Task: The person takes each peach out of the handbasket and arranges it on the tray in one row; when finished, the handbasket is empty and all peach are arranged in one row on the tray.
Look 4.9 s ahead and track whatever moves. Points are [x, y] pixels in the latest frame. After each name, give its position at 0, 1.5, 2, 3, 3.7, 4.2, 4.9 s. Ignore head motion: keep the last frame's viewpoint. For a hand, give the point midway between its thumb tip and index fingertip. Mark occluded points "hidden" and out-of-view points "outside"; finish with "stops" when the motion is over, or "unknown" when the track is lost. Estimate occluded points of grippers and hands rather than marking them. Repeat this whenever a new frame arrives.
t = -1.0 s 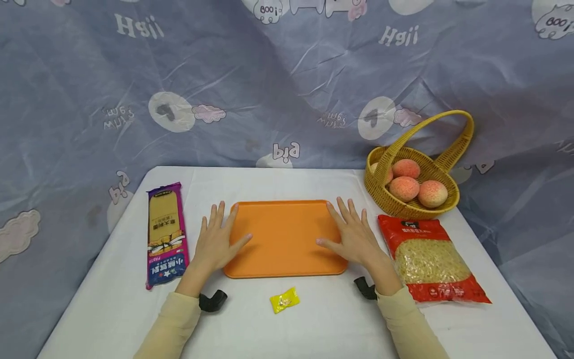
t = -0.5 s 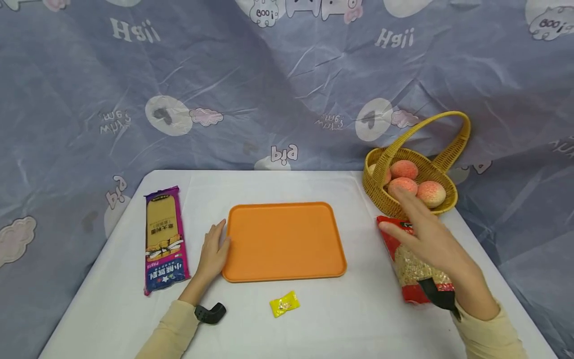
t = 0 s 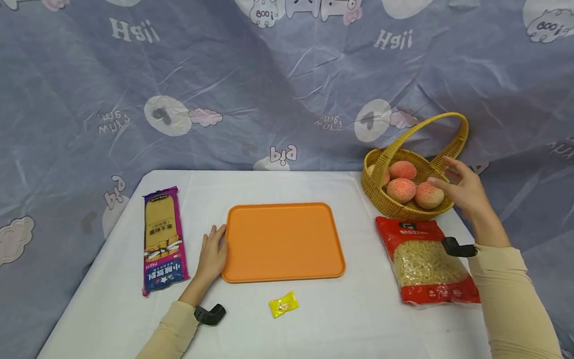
pink peach: [429, 195] [428, 189] [435, 192] [269, 219] [238, 233] stops
right hand: [443, 165] [436, 186] [443, 185] [275, 217] [243, 229] [244, 234] [311, 234]

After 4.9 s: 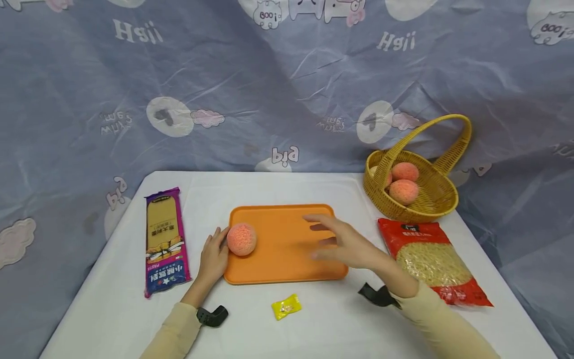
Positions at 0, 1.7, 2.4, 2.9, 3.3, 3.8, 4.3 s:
pink peach: [404, 191] [403, 191] [404, 190] [324, 209] [287, 224] [271, 235] [268, 236]
right hand: [314, 233] [412, 185] [412, 185] [331, 207] [292, 222] [274, 232] [272, 233]

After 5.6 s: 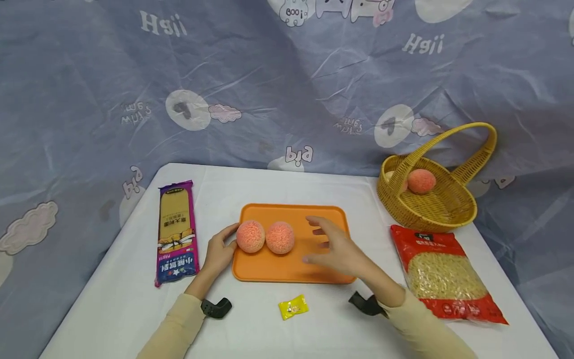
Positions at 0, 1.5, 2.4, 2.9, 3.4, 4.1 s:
pink and yellow peach: [395, 181] [396, 182] [432, 182] [404, 205] [332, 224] [309, 239]
right hand: [312, 238] [409, 180] [441, 177] [414, 202] [340, 221] [312, 236]

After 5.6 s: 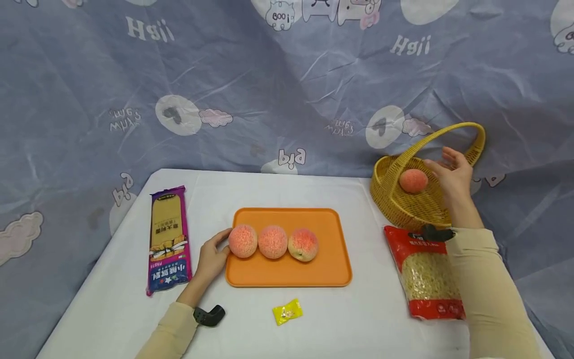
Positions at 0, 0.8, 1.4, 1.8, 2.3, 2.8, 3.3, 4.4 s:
pink peach: [413, 181] [411, 178] [409, 176] [408, 176] [412, 178] [440, 181] [370, 224] hidden

